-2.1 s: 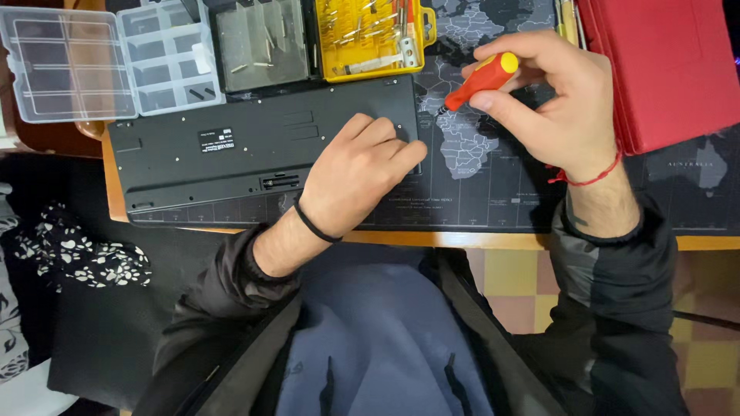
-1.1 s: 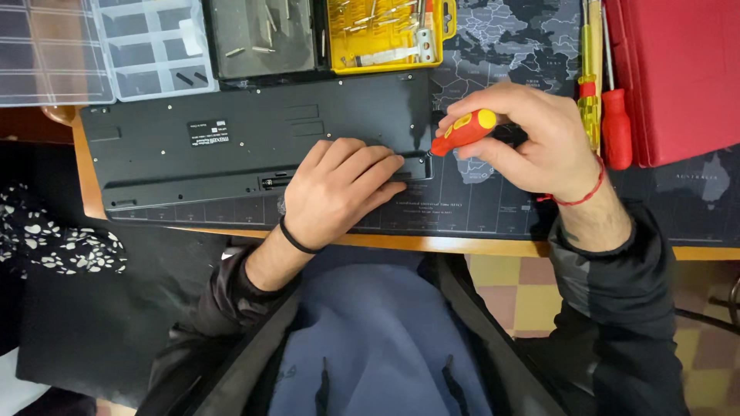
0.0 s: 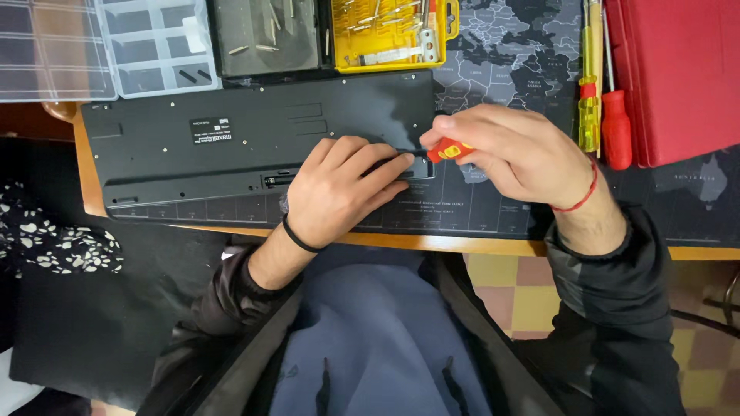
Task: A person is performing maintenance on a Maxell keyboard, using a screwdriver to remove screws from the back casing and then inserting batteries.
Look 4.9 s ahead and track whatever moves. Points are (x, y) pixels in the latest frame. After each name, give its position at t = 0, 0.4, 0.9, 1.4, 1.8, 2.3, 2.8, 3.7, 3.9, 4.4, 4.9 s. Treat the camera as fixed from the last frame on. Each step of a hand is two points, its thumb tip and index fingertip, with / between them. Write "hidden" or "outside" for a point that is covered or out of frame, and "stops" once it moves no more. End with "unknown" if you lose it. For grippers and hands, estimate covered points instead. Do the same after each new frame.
red and yellow precision screwdriver: (447, 150) (441, 161) (435, 166) (438, 158) (432, 161) (445, 157) (438, 155) (437, 171) (435, 158) (434, 150) (430, 163)
right hand: (464, 142)/(439, 121) (442, 161)/(428, 152) (422, 179)/(426, 154) (454, 157)/(444, 160) (440, 168)/(433, 161) (433, 188)/(459, 158) (443, 166)/(445, 158) (426, 194)/(444, 180) (436, 194)/(445, 166) (446, 161)/(449, 152) (429, 190)/(421, 173)

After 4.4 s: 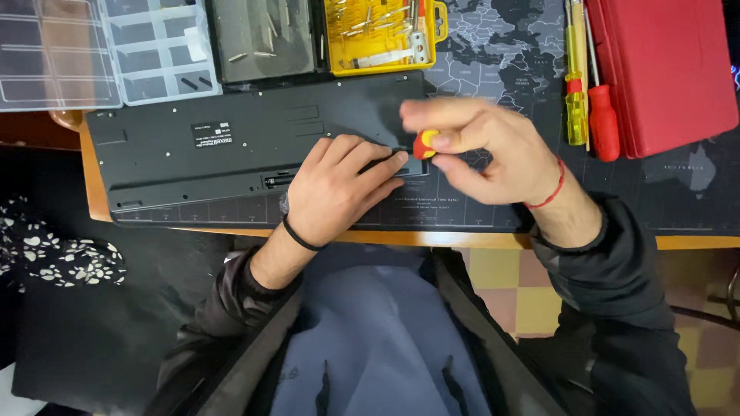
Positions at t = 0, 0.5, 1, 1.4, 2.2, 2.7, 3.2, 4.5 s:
red and yellow precision screwdriver: (424, 144) (421, 158) (429, 161) (434, 159) (444, 142) (436, 143) (428, 160) (456, 100)
left hand: (404, 175)/(400, 158) (405, 175)/(401, 156) (400, 180)/(403, 160) (400, 180)/(401, 159) (401, 172)/(399, 162) (399, 179)/(401, 162) (401, 178)/(400, 161) (273, 191)/(265, 188)
right hand: (437, 155)/(439, 146) (421, 184)/(413, 167) (419, 173)/(417, 160) (417, 176)/(430, 147) (428, 167)/(446, 124) (424, 165)/(430, 129) (423, 166)/(422, 158) (468, 106)/(483, 66)

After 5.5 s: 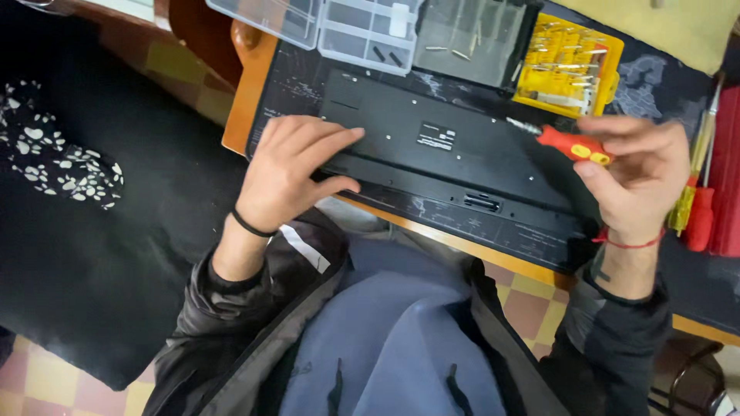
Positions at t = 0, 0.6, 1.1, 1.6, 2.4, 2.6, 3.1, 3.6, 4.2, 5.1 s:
red and yellow precision screwdriver: (563, 142) (541, 128) (508, 101) (437, 37) (428, 37) (424, 44) (443, 40) (517, 114) (527, 113) (529, 113)
black Maxell keyboard: (476, 162) (486, 153) (509, 154) stops
small black rubber foot: (379, 53) (379, 53) (379, 53) (379, 53) (379, 53) (379, 53) (379, 53) hidden hidden (358, 88)
left hand: (362, 185)/(359, 132) (347, 175)/(339, 143) (351, 110)/(348, 100) (349, 100)/(349, 96) (347, 101)/(345, 98) (347, 100)/(345, 96) (340, 94)/(346, 90) (364, 40)/(358, 46) (363, 47)/(363, 65) (343, 85)/(350, 88)
right hand: (577, 161)/(617, 147) (557, 140)/(577, 126) (525, 115)/(524, 93) (445, 49)/(454, 32) (439, 51)/(452, 36) (434, 56)/(446, 42) (456, 52)/(471, 35) (533, 127)/(558, 120) (545, 131)/(574, 121) (544, 123)/(573, 118)

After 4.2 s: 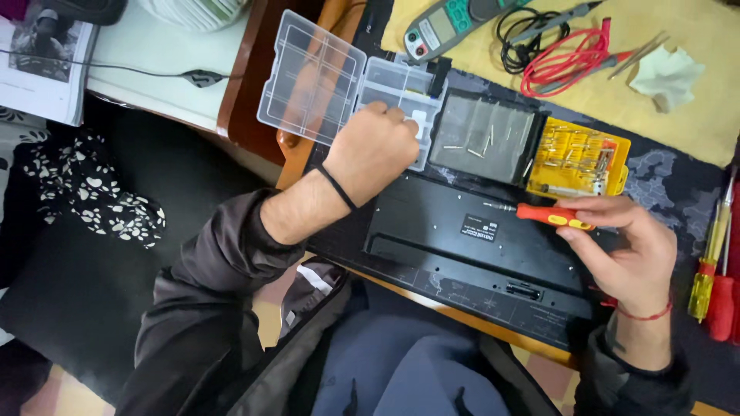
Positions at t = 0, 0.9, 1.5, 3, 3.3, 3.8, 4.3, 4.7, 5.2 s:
red and yellow precision screwdriver: (541, 214) (542, 214) (523, 228) (524, 228) (524, 228) (523, 227) (513, 229) (505, 230) (502, 230)
small black rubber foot: hidden (386, 191) (403, 195) hidden (408, 208) stops
left hand: (391, 142)/(391, 158) (373, 189)/(380, 194) (393, 199)/(401, 196) (410, 200)/(403, 214) (397, 201)/(404, 192) (401, 210)/(411, 209) (399, 207)/(409, 209) (400, 207)/(396, 207) (401, 202)/(397, 207)
right hand: (558, 231)/(585, 227) (557, 225)/(585, 225) (543, 232)/(535, 211) (539, 234)/(544, 212) (539, 233)/(543, 211) (537, 233)/(542, 211) (528, 238)/(529, 212) (521, 242)/(515, 224) (520, 241)/(511, 225)

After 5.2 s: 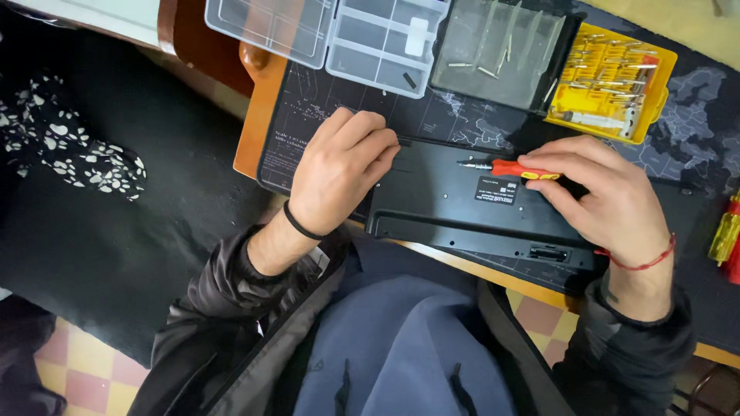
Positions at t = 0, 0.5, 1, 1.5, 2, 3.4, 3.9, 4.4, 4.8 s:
left hand: (393, 136)/(389, 143) (394, 138)/(387, 147) (394, 140)/(386, 150) (378, 127)/(382, 123) (396, 139)/(393, 145) (371, 135)/(372, 121) (386, 146)/(388, 142) (386, 142)/(390, 143) (388, 138)/(390, 145)

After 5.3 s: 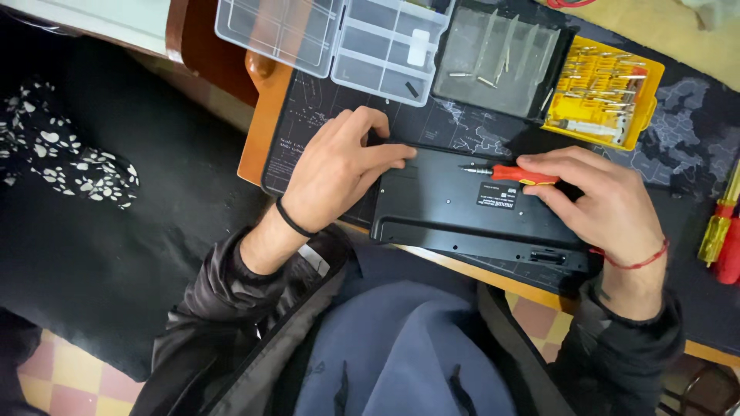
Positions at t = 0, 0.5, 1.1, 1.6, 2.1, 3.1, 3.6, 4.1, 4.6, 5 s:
red and yellow precision screwdriver: (513, 174) (516, 171) (460, 160) (498, 159) (496, 164) (517, 145) (537, 145) (573, 155) (702, 237) (679, 250)
black Maxell keyboard: (542, 215) (542, 215) (542, 215) (542, 215) (542, 215) (542, 215) (542, 215) (542, 215) (513, 200) (495, 194)
small black rubber foot: (412, 89) (412, 89) (412, 89) (412, 89) (412, 89) (412, 89) (412, 89) (445, 130) (491, 187) (541, 216)
left hand: (400, 154)/(410, 151) (395, 167)/(387, 133) (396, 171)/(380, 132) (395, 168)/(393, 147) (397, 170)/(399, 148) (397, 160)/(408, 121) (414, 75)/(401, 83) (419, 79)/(407, 80) (483, 191)/(485, 189) (533, 218)/(529, 216)
right hand: (529, 189)/(522, 165) (526, 193)/(525, 163) (480, 170)/(475, 152) (511, 167)/(507, 152) (499, 192)/(505, 159) (515, 162)/(527, 135) (536, 163)/(547, 137) (576, 174)/(599, 135) (701, 252)/(710, 233) (681, 265)/(687, 248)

